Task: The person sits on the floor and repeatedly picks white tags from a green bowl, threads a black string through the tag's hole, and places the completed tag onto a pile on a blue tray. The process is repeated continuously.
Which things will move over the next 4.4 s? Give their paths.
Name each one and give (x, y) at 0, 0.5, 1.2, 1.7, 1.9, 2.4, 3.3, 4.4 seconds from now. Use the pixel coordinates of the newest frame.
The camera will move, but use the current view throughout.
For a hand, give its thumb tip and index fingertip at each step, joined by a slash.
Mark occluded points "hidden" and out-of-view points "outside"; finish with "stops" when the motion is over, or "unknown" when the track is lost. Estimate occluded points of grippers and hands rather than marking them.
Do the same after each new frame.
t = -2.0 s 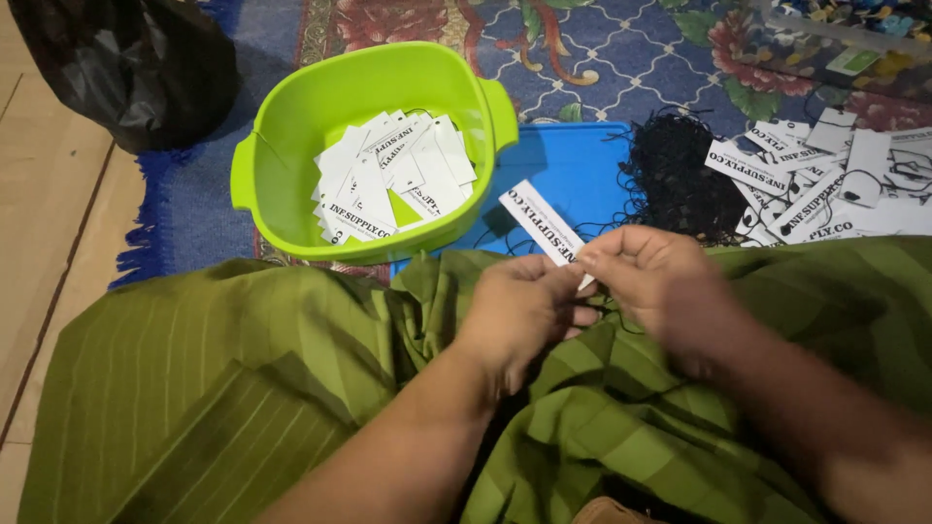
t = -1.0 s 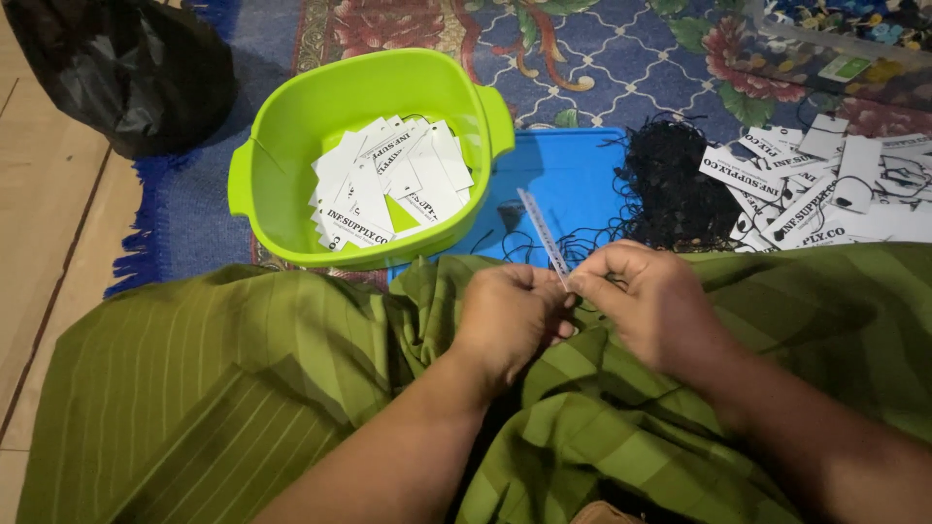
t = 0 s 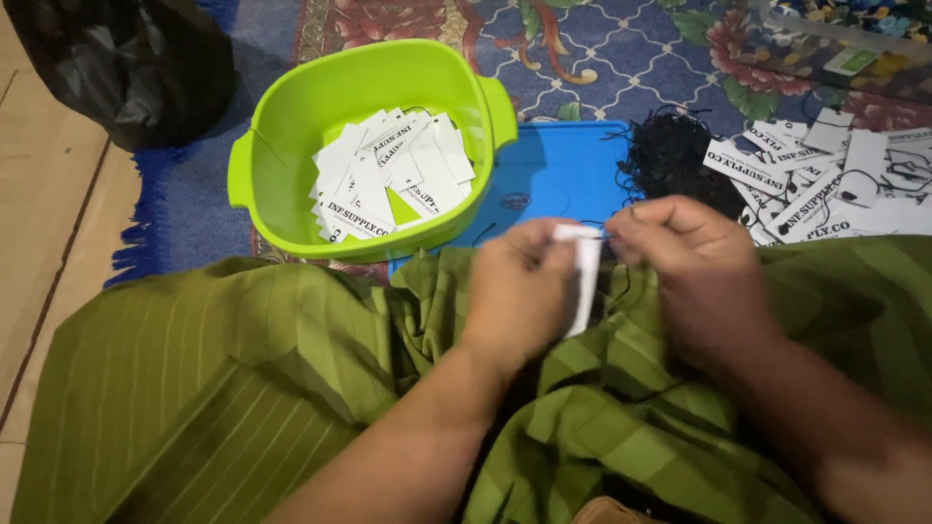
white printed tag: (581, 277) (539, 290) (563, 264) (568, 281) (575, 259) (573, 260) (567, 267) (568, 247)
black string loop: (617, 277) (554, 254) (588, 293) (586, 253) (593, 291) (590, 281) (580, 269) hidden
left hand: (565, 257)/(580, 235) (529, 248)/(548, 243) (569, 245)/(576, 266) (561, 243)/(568, 270) (573, 256)/(584, 273) (557, 257)/(573, 269) (563, 248)/(582, 261) (595, 250)/(590, 259)
right hand: (628, 229)/(621, 233) (583, 288)/(576, 251) (592, 268)/(587, 263) (601, 249)/(592, 255) (597, 257)/(585, 259) (601, 267)/(587, 269) (588, 269)/(586, 262) (590, 260)/(583, 267)

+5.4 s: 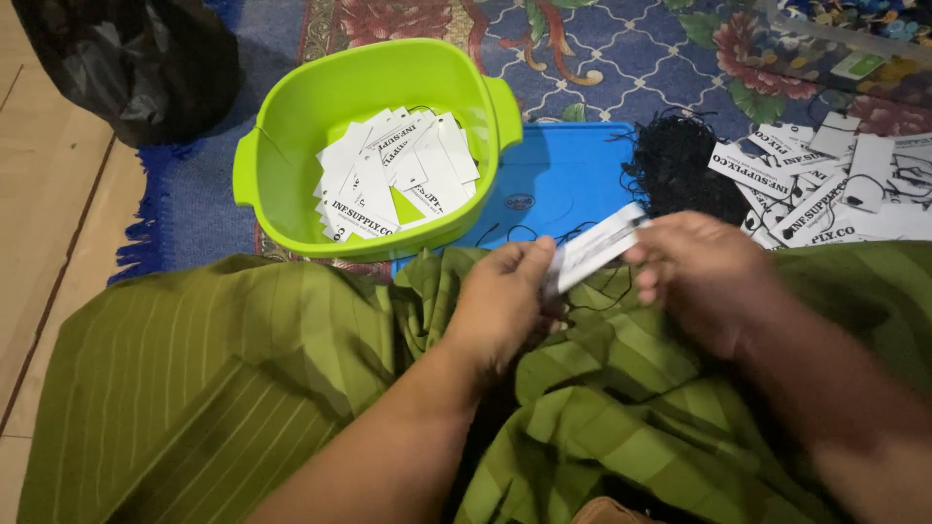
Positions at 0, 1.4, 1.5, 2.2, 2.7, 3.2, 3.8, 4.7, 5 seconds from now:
green plastic bowl: (377, 148) (377, 148) (377, 148) (377, 148) (377, 148) (377, 148) (384, 160) (367, 160) (360, 162)
black string loop: hidden hidden hidden (588, 287) (561, 244) (577, 266) (594, 289) (587, 292) (587, 291)
left hand: (545, 243)/(560, 258) (581, 293)/(573, 257) (593, 303)/(589, 254) (570, 283)/(574, 287) (507, 228)/(533, 247) (486, 232)/(489, 248) (407, 219)/(399, 204) (369, 224)/(365, 233) (366, 225)/(361, 219)
right hand: (649, 229)/(635, 235) (592, 272)/(566, 271) (602, 278)/(574, 273) (599, 270)/(584, 262) (609, 261)/(599, 255) (714, 194)/(689, 203) (611, 258)/(611, 258) (605, 278)/(600, 285) (606, 279)/(601, 285)

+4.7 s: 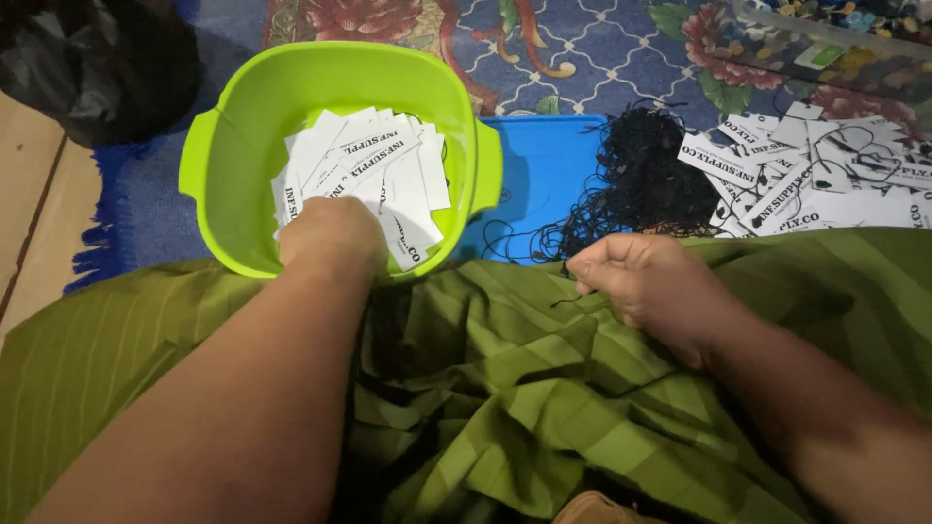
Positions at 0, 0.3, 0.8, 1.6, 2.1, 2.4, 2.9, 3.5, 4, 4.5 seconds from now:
white printed tag: hidden hidden hidden (556, 161) (567, 216) (569, 221) (563, 234) (590, 246) (581, 257) (573, 269)
black string loop: (568, 288) (567, 287) (570, 291) (584, 285) (562, 288) (563, 284) (558, 297) (566, 311) hidden hidden
left hand: (345, 223)/(341, 233) (342, 225)/(337, 218) (345, 213)/(342, 228) (527, 231)/(526, 243) (551, 276)/(558, 284) (548, 281)/(559, 287) (546, 285)/(552, 294) (554, 295)/(561, 307) (547, 267)/(557, 267) (567, 276)/(578, 271)
right hand: (586, 274)/(580, 280) (586, 274)/(581, 280) (585, 276)/(580, 282) (588, 253)/(578, 250) (571, 292)/(567, 289) (576, 287)/(576, 289) (569, 296)/(566, 291) (575, 303)/(573, 298) (568, 281)/(567, 293) (589, 243)/(586, 252)

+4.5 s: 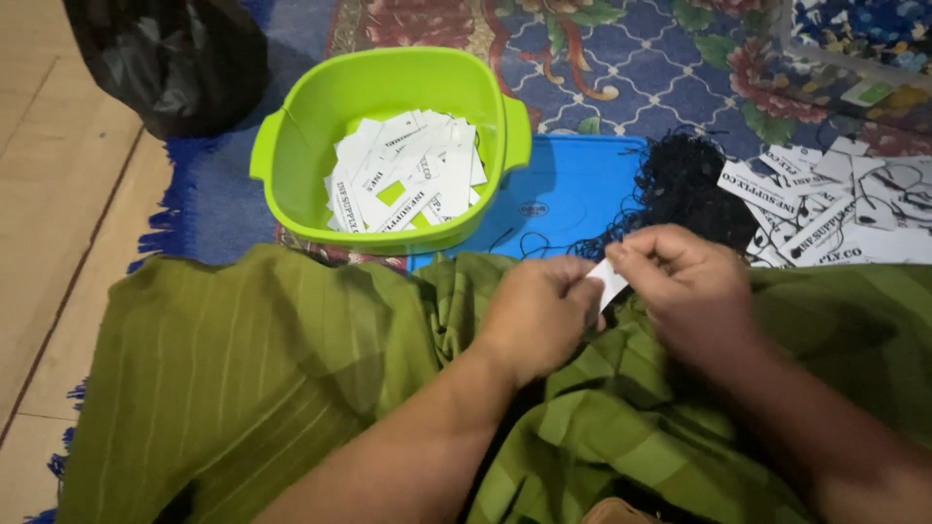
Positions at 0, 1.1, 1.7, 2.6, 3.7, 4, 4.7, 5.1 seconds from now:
white printed tag: (604, 282) (583, 266) (578, 264) (588, 263) (560, 306) stops
black string loop: hidden (593, 287) (593, 300) (590, 293) (574, 272) stops
left hand: (599, 289)/(609, 286) (573, 281)/(581, 270) (566, 275)/(576, 289) (575, 266)/(588, 278) (556, 264)/(559, 257) (574, 259)/(589, 285) (588, 252)/(595, 301) (558, 252)/(578, 288)
right hand: (622, 259)/(619, 267) (603, 284)/(594, 287) (601, 282)/(593, 287) (599, 281)/(592, 281) (589, 280)/(580, 284) (578, 286)/(572, 295) (587, 280)/(579, 287) (597, 282)/(586, 286)

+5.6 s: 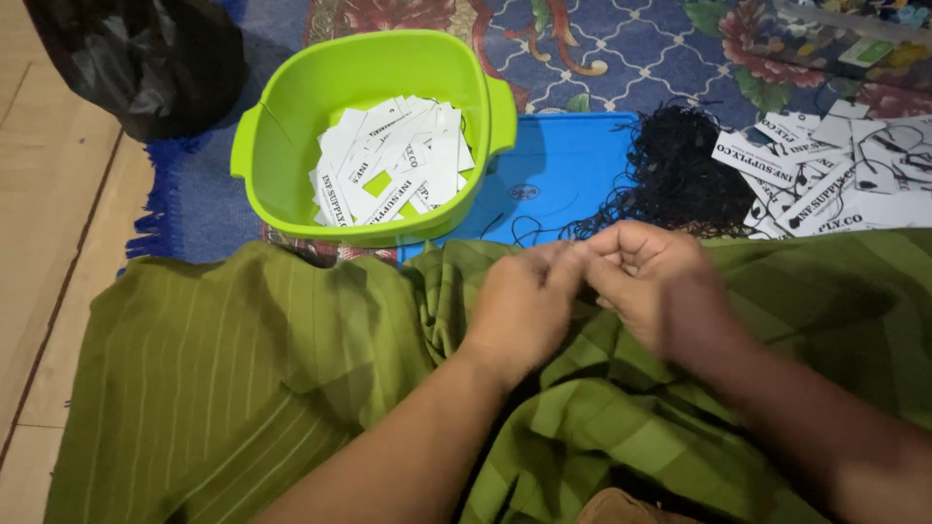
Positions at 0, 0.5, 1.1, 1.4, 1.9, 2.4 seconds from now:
left hand: (582, 242)/(579, 260) (563, 241)/(573, 250) (551, 264)/(547, 255) (561, 271)/(553, 263) (585, 275)/(594, 269) (584, 272)/(585, 274)
right hand: (582, 264)/(581, 269) (579, 259)/(578, 265) (678, 221)/(679, 197) (606, 268)/(596, 237) (609, 249)/(596, 241) (635, 235)/(627, 219)

